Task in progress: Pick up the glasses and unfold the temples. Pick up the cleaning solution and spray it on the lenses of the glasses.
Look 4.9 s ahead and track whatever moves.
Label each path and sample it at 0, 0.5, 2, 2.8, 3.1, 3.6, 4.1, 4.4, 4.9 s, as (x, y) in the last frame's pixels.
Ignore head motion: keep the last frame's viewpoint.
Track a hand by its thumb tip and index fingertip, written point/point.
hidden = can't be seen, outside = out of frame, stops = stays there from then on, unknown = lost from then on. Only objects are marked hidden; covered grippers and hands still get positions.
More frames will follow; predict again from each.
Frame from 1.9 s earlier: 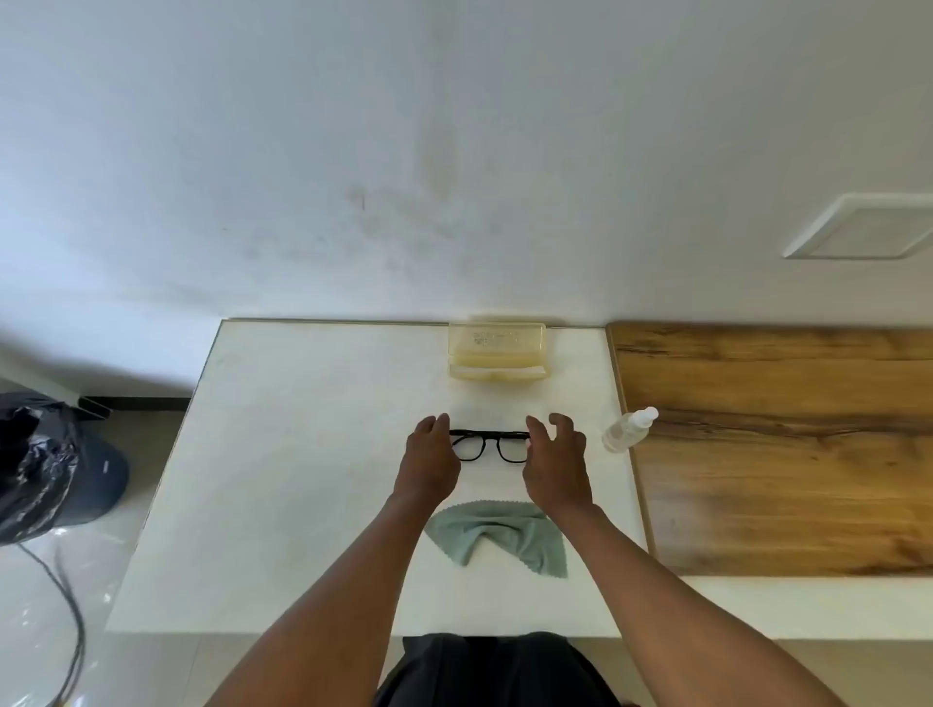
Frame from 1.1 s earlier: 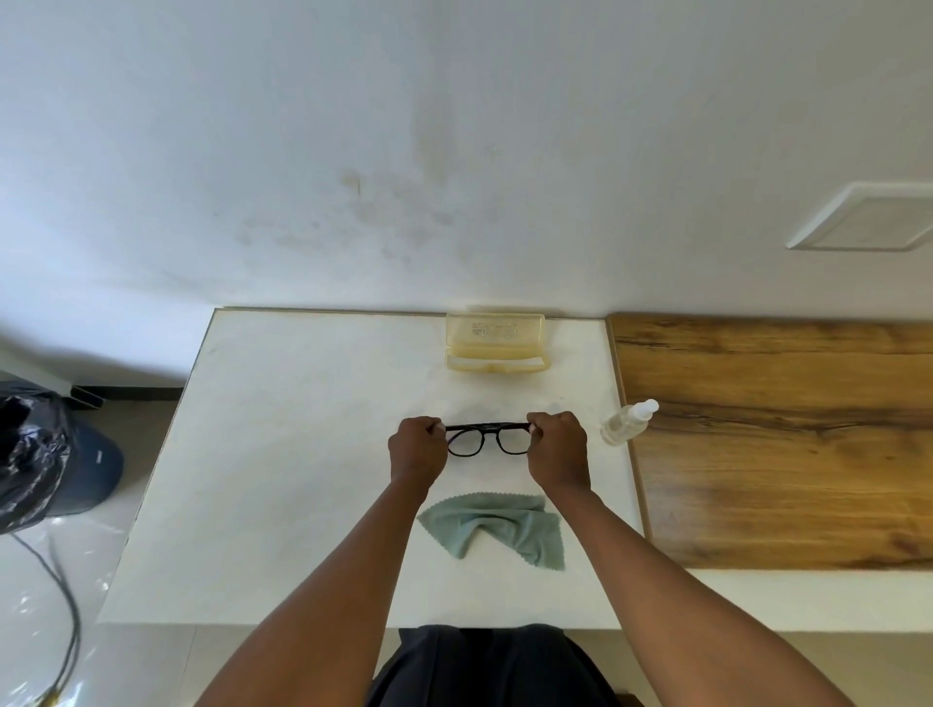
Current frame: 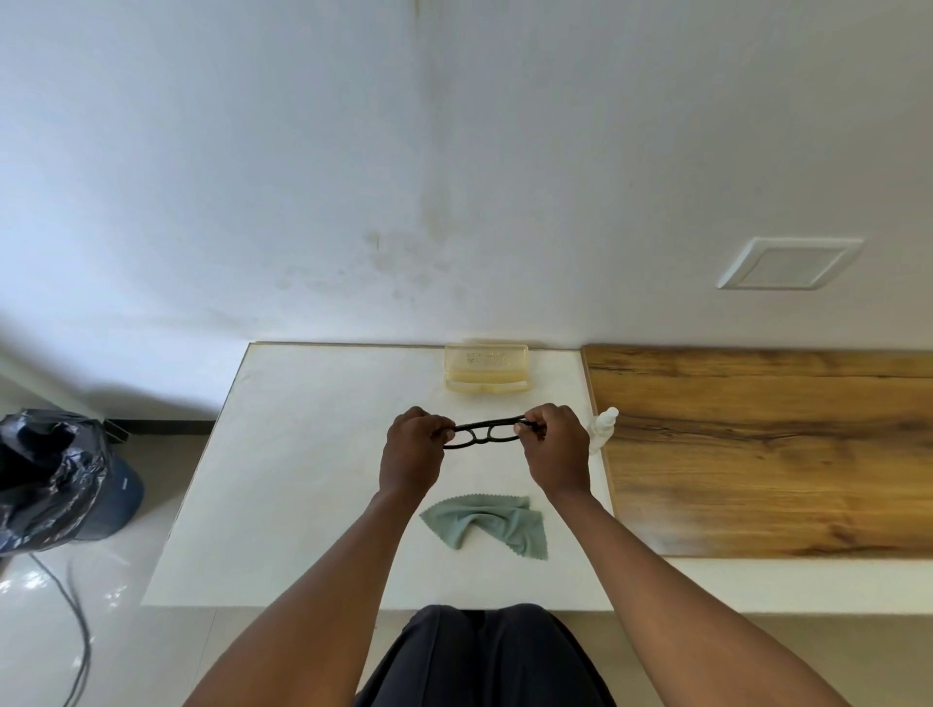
black-framed eyeglasses: (487, 430) (476, 431) (488, 423) (504, 402) (496, 397) (500, 393) (500, 387) (492, 376) (499, 377)
small clear spray bottle: (601, 429) (601, 429) (601, 429) (601, 429) (601, 429) (601, 428) (576, 424) (565, 418) (511, 422)
left hand: (443, 429)/(451, 424) (425, 405)/(429, 402) (432, 408)/(432, 390) (454, 397)/(459, 390) (447, 395)/(452, 388) (452, 393)/(457, 385) (452, 389)/(457, 382) (448, 382)/(450, 375) (458, 383)/(459, 376)
right hand: (522, 427)/(527, 422) (522, 435)/(527, 435) (539, 382)/(542, 390) (551, 383)/(546, 392) (563, 429)/(565, 439) (578, 434)/(610, 426) (562, 419)/(575, 412) (550, 412)/(558, 389) (493, 438)/(498, 379)

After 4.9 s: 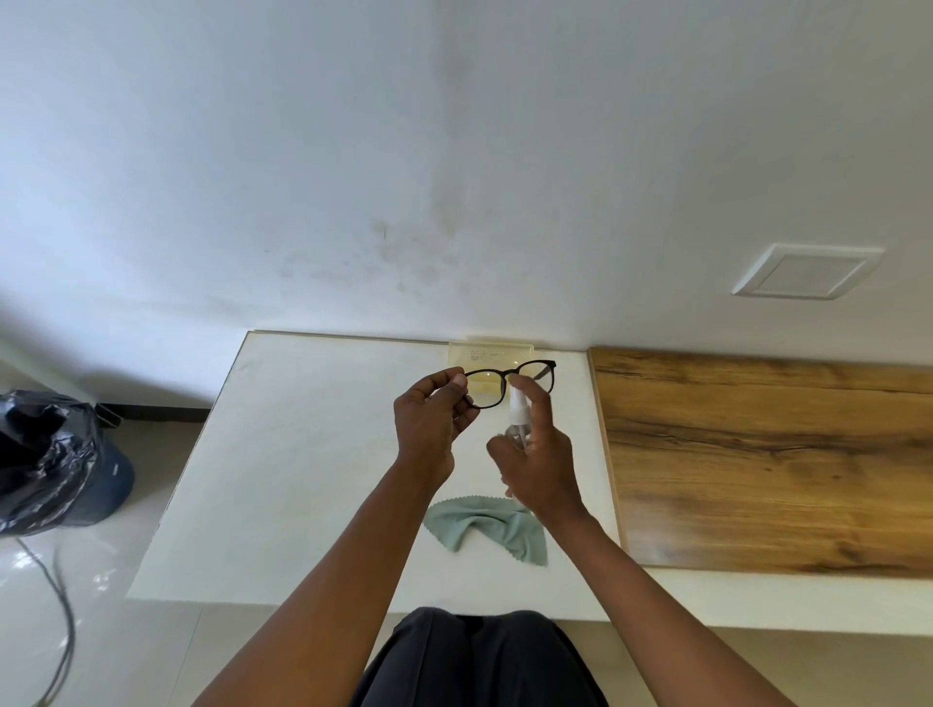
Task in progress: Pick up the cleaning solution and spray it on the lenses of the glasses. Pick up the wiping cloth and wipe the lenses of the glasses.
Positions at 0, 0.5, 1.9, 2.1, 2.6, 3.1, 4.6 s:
black-framed eyeglasses: (507, 376) (510, 376) (494, 380) (494, 381) (494, 386) (490, 390) (502, 392)
small clear spray bottle: (519, 424) (495, 425) (590, 434) stops
green wiping cloth: (487, 522) (487, 522) (487, 522) (487, 522) (487, 522) (481, 522) (476, 411)
left hand: (464, 381)/(466, 374) (460, 383)/(461, 376) (444, 384)/(448, 380) (445, 384)/(448, 380) (444, 390)/(447, 385) (440, 395)/(444, 391) (450, 402)/(455, 396)
right hand: (499, 440)/(507, 379) (483, 438)/(490, 384) (580, 448)/(603, 416) (580, 447)/(603, 419) (548, 463)/(550, 449) (535, 514)/(533, 509) (476, 426)/(464, 407)

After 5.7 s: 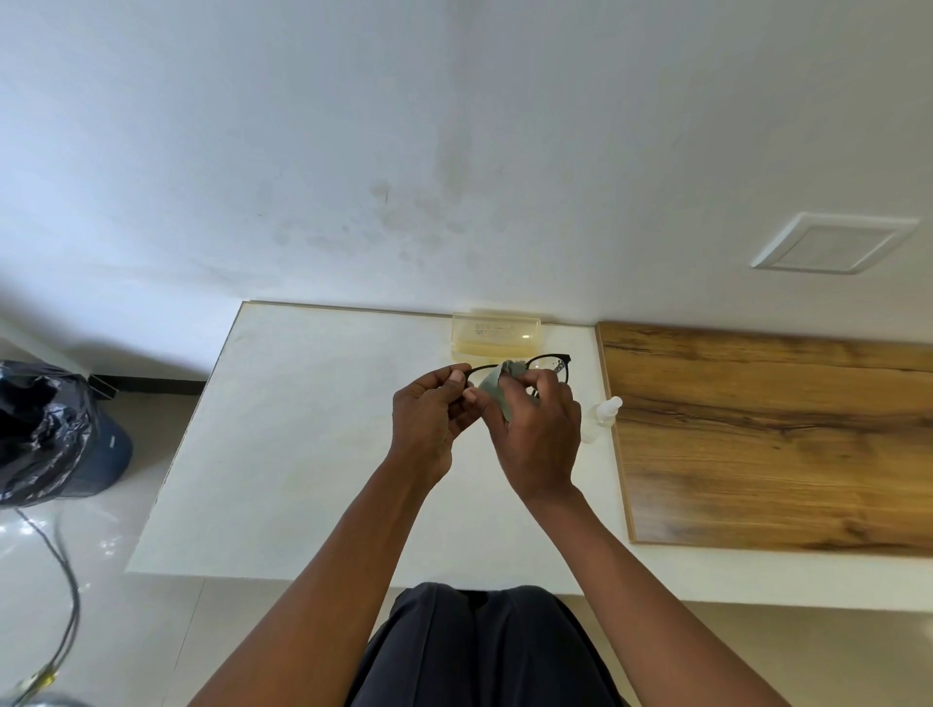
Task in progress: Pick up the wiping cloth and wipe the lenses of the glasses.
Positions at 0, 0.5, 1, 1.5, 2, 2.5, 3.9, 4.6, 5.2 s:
black-framed eyeglasses: (525, 367) (518, 374) (530, 372) (513, 375) (520, 374) (511, 379) (514, 378) (513, 383) (514, 387)
green wiping cloth: (501, 383) (495, 390) (504, 380) (511, 398) (491, 386) (517, 381) (514, 400) (495, 406) (479, 405)
right hand: (478, 383)/(502, 385) (495, 405)/(493, 395) (512, 400)/(494, 377) (521, 433)/(505, 398) (498, 412)/(480, 385) (526, 420)/(507, 384) (523, 437)/(508, 400) (514, 439)/(490, 403) (496, 442)/(471, 405)

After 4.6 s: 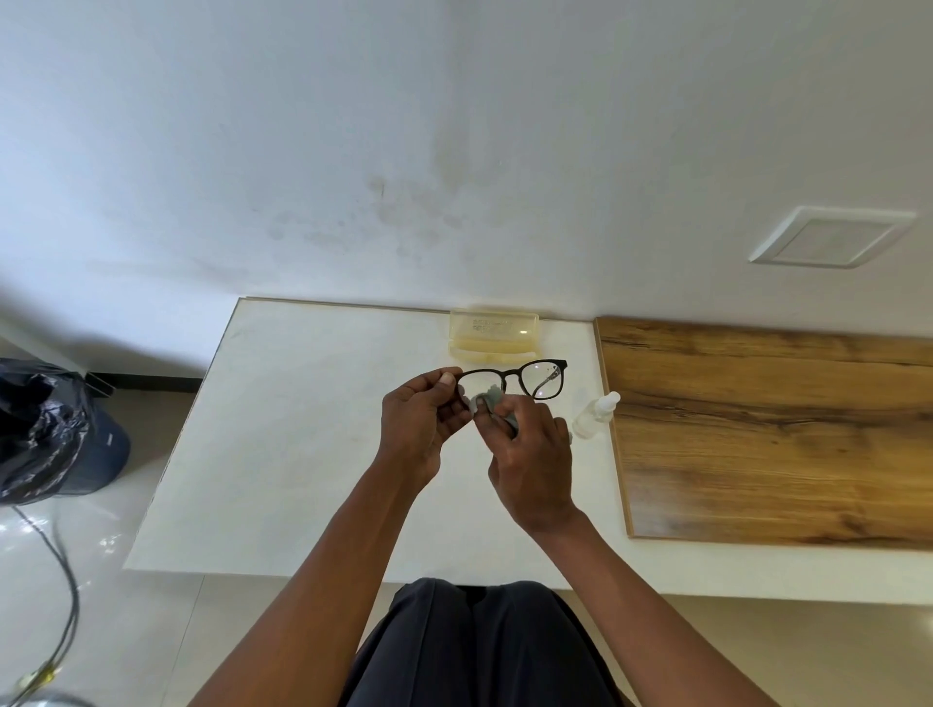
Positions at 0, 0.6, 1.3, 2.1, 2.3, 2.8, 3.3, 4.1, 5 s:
green wiping cloth: (493, 401) (477, 400) (576, 377) (547, 397) (568, 391) (539, 380) (569, 378) (564, 377) (550, 371)
right hand: (512, 434)/(488, 399) (494, 437)/(469, 400) (583, 411)/(566, 374) (550, 442)/(537, 402) (568, 436)/(555, 394) (541, 424)/(528, 384) (575, 417)/(556, 381) (571, 411)/(551, 375) (554, 414)/(535, 372)

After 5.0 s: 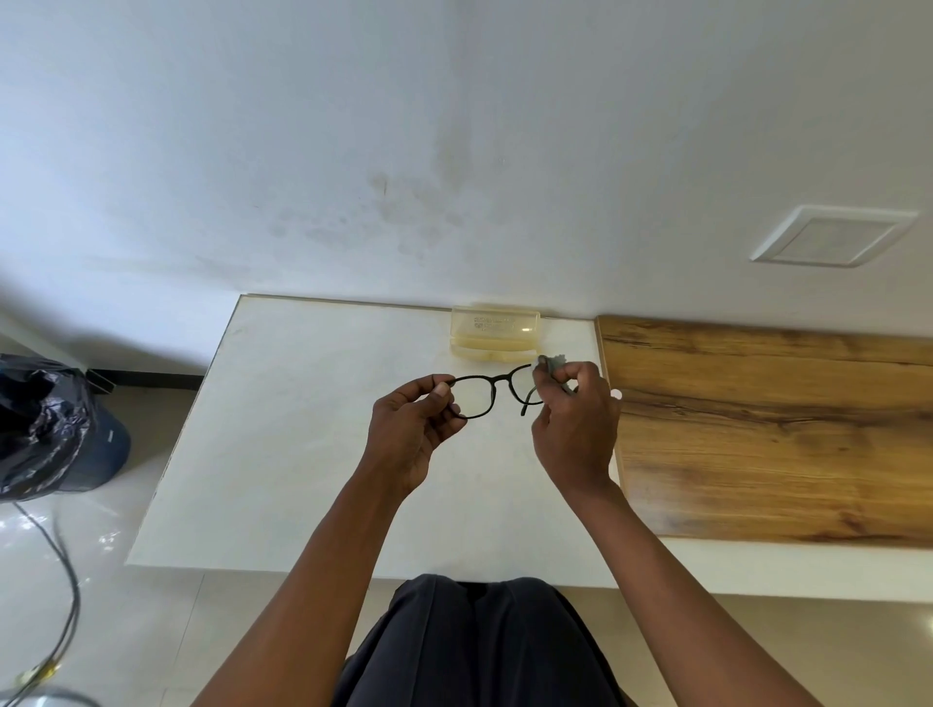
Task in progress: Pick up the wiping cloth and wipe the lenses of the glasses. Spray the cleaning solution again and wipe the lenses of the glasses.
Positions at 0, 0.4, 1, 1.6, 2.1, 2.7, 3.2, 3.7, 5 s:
black-framed eyeglasses: (501, 383) (495, 384) (499, 386) (497, 390) (492, 392) (494, 396) (489, 398) (482, 393) (492, 437)
green wiping cloth: (553, 369) (538, 397) (531, 389) (540, 378) (547, 405) (531, 387) (555, 400) (530, 463) (516, 476)
left hand: (446, 389)/(455, 381) (441, 391)/(450, 383) (443, 392)/(453, 384) (443, 395)/(453, 388) (437, 399)/(447, 391) (439, 399)/(448, 392) (433, 400)/(443, 393) (427, 396)/(436, 388) (433, 429)/(444, 423)
right hand: (556, 411)/(537, 370) (553, 440)/(533, 400) (539, 434)/(521, 394) (544, 421)/(524, 382) (568, 440)/(539, 408) (545, 424)/(518, 386) (578, 421)/(553, 393) (544, 433)/(529, 412) (559, 397)/(559, 400)

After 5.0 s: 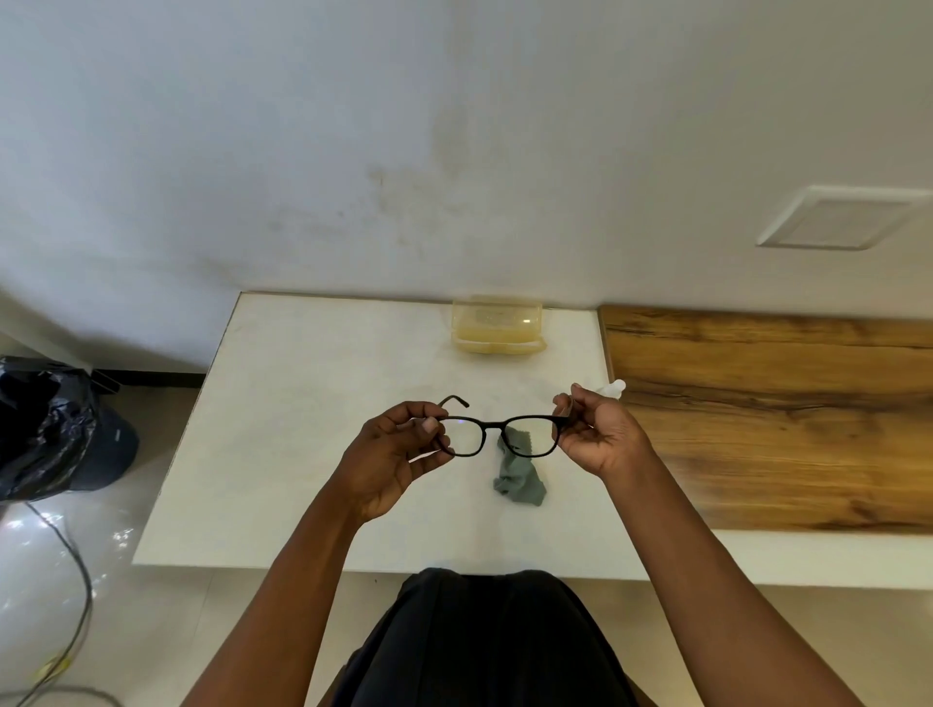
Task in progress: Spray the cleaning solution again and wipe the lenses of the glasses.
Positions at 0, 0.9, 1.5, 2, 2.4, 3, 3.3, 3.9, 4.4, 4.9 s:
black-framed eyeglasses: (494, 430) (512, 433) (513, 428) (504, 412) (499, 400) (500, 402) (510, 402) (524, 408) stops
small clear spray bottle: (611, 391) (611, 391) (611, 391) (611, 391) (604, 401) (608, 411) (596, 434) (570, 458) (533, 449) (591, 436)
left hand: (434, 422)/(445, 417) (483, 419)/(486, 406) (493, 420)/(502, 401) (459, 408)/(460, 399) (450, 399)/(449, 394) (451, 402)/(450, 397) (456, 404)/(457, 397) (468, 411)/(469, 404) (479, 411)/(481, 407) (473, 409)/(475, 402)
right hand: (562, 388)/(562, 392) (525, 370)/(531, 367) (512, 382)/(515, 378) (565, 407)/(579, 421) (581, 414)/(618, 400) (588, 417)/(601, 402) (568, 431)/(581, 425) (534, 463)/(552, 401) (516, 465)/(521, 407) (575, 451)/(580, 395)

